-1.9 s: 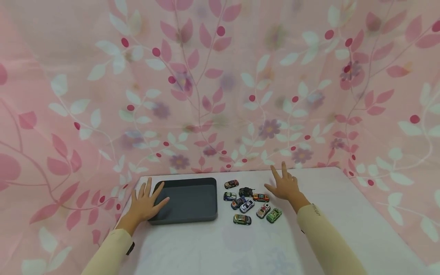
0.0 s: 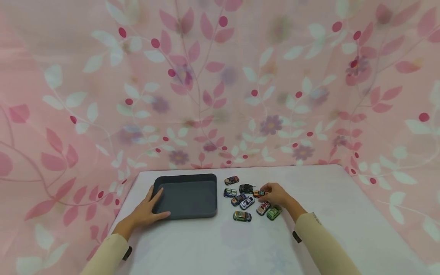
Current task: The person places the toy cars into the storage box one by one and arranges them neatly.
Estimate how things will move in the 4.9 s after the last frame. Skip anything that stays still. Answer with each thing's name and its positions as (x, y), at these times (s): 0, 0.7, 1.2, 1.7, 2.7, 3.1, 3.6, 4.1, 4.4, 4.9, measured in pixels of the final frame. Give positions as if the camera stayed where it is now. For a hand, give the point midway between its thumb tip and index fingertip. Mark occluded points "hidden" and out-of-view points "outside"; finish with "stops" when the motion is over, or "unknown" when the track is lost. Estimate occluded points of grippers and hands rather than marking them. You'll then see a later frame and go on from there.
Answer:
red and orange toy car: (261, 194) (261, 194) (262, 190) (263, 180) (226, 178) (212, 177) (188, 187) (176, 200) (169, 203) (166, 206)
right hand: (258, 196) (258, 197) (259, 194) (260, 183) (222, 181) (206, 182) (183, 190) (173, 201) (167, 204) (164, 208)

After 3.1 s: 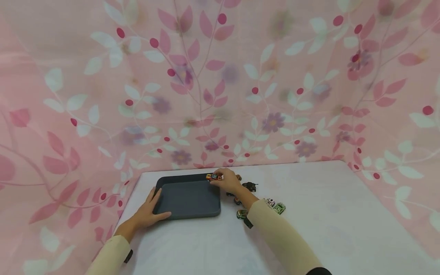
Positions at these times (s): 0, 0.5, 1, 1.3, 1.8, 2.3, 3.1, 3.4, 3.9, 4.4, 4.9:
red and orange toy car: (214, 176) (190, 187) (179, 200) (172, 203) (170, 206) (167, 207) stops
right hand: (209, 181) (186, 190) (176, 201) (171, 204) (168, 208) stops

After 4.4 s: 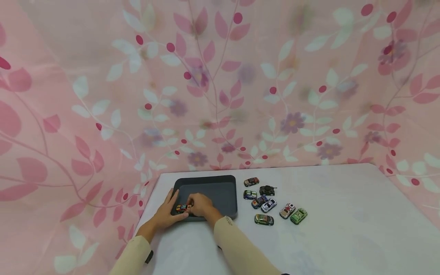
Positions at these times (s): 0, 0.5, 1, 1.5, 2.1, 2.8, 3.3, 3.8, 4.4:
right hand: (185, 210) (184, 210) (183, 204) (193, 175) (218, 170) (237, 171) (248, 172) (254, 171) (244, 182)

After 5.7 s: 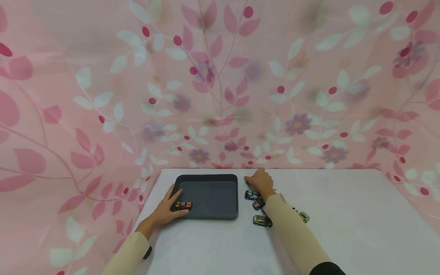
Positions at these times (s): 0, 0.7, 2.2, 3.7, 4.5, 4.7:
black, maroon and yellow toy car: (250, 181) (250, 180) (246, 165) (190, 192) stops
right hand: (251, 179) (249, 183) (245, 168) (189, 193) stops

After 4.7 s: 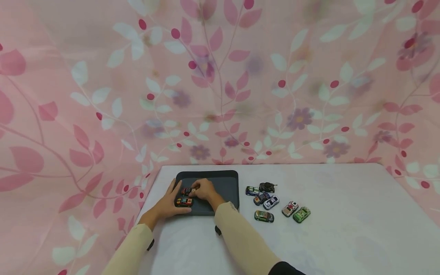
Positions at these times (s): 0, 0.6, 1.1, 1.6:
right hand: (188, 192) (187, 192) (186, 188) (194, 168)

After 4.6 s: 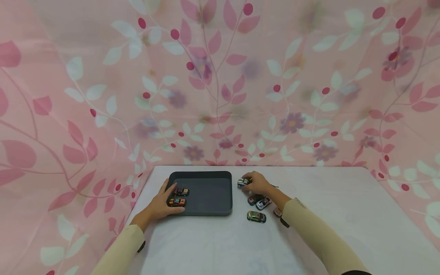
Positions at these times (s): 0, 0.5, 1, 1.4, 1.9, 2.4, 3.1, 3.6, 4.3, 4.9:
white, green and blue toy car: (244, 182) (238, 167) (213, 175) (199, 177) (190, 180) (187, 182) (185, 182) stops
right hand: (241, 185) (235, 169) (209, 176) (196, 179) (188, 183) (186, 185) (183, 183) (183, 184) (185, 177) (212, 163)

